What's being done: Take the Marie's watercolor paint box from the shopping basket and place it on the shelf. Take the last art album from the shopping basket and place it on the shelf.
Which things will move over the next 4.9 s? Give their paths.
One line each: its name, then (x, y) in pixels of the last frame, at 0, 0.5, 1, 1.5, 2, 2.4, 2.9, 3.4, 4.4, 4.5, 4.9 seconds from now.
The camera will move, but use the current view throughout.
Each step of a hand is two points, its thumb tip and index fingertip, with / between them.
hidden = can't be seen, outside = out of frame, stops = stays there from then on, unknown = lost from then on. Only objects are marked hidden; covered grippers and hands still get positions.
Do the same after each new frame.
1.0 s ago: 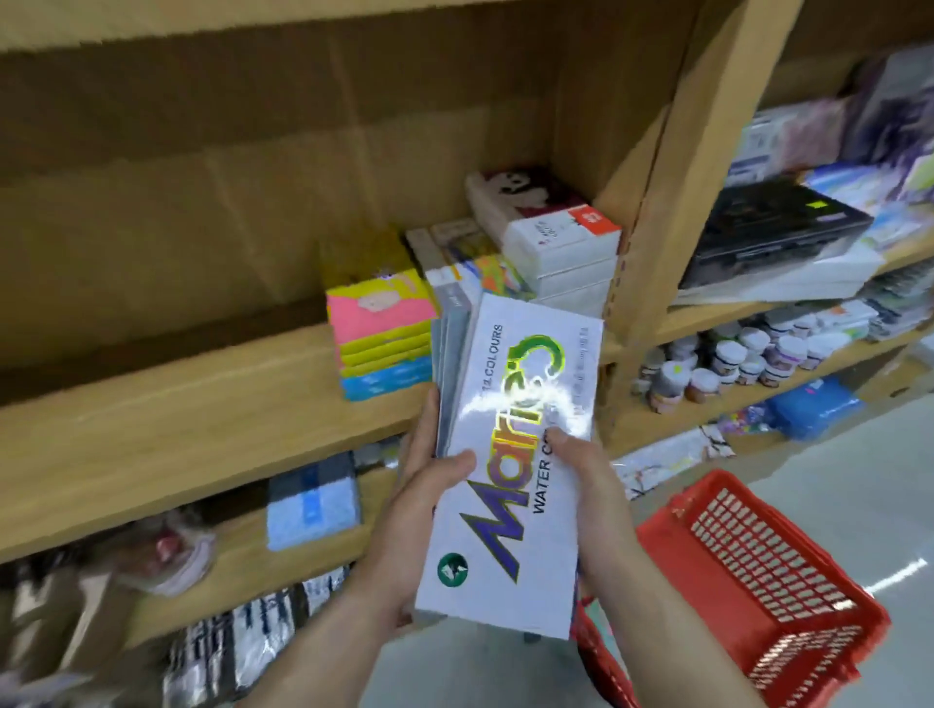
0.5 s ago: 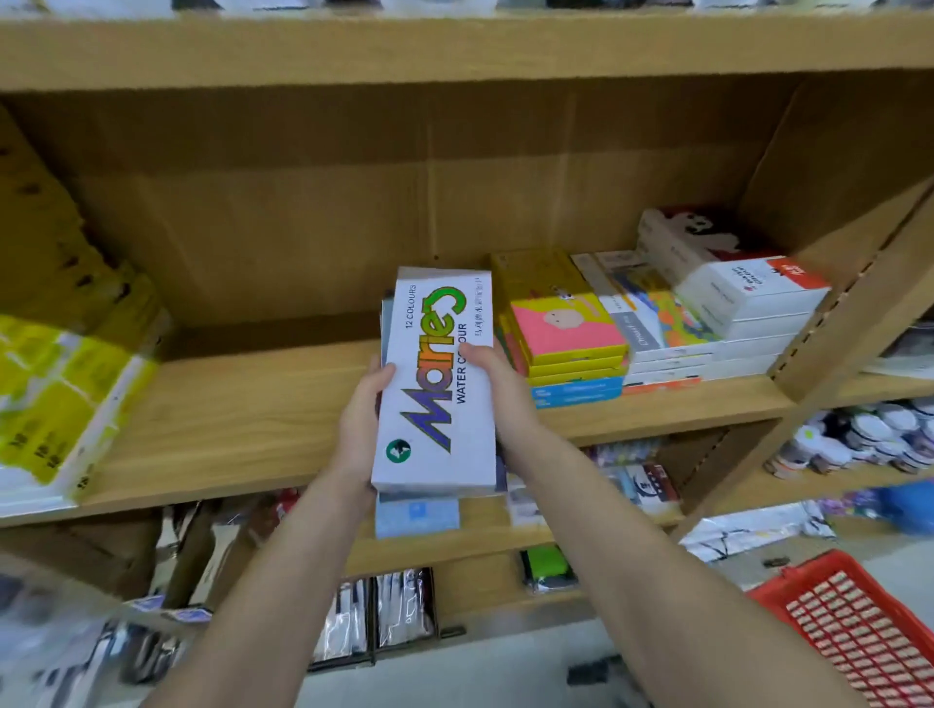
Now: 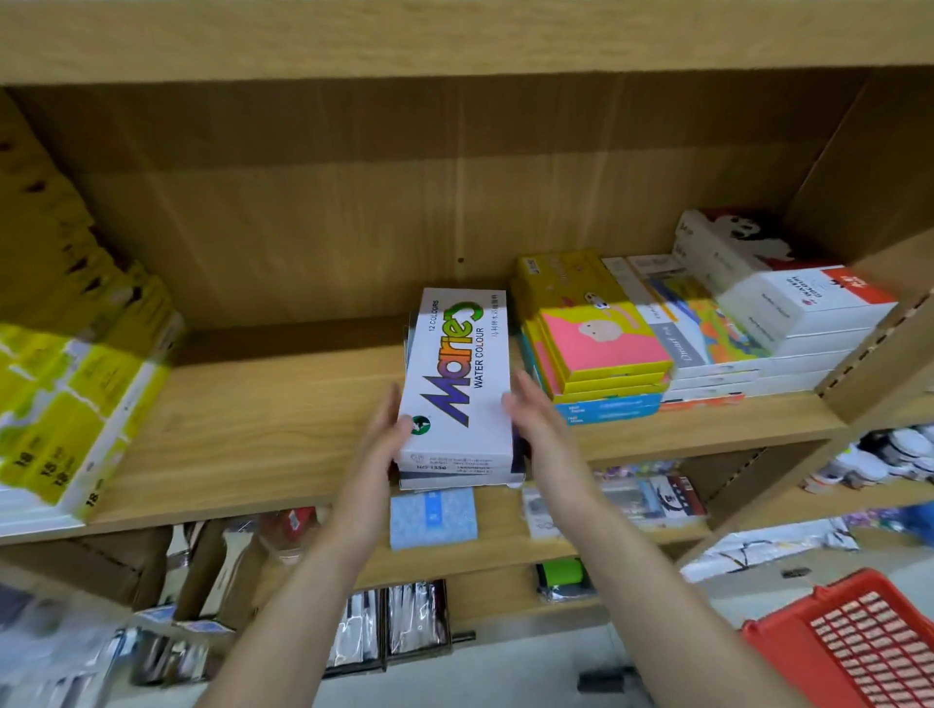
stack of Marie's watercolor boxes: (457, 382) (459, 335) (496, 333) (499, 360) stops
art album with colorful cover: outside outside outside outside outside outside (867, 707) (902, 660) (277, 434) (293, 429) (297, 438)
left hand: (408, 411)/(405, 388) (419, 362)/(435, 355) (474, 358)/(472, 343) (718, 620)/(705, 595) (763, 647)/(747, 608) (753, 631)/(752, 607) (788, 636)/(755, 606) (818, 621)/(790, 618) (191, 455)/(188, 447) (224, 448)/(208, 425) (280, 480)/(259, 423)
right hand: (495, 393)/(484, 366) (487, 353)/(482, 336) (567, 458)/(580, 423) (825, 625)/(837, 611) outside outside (887, 693)/outside (933, 591)/outside (322, 496)/(351, 414) (339, 477)/(379, 405) (306, 495)/(356, 425)

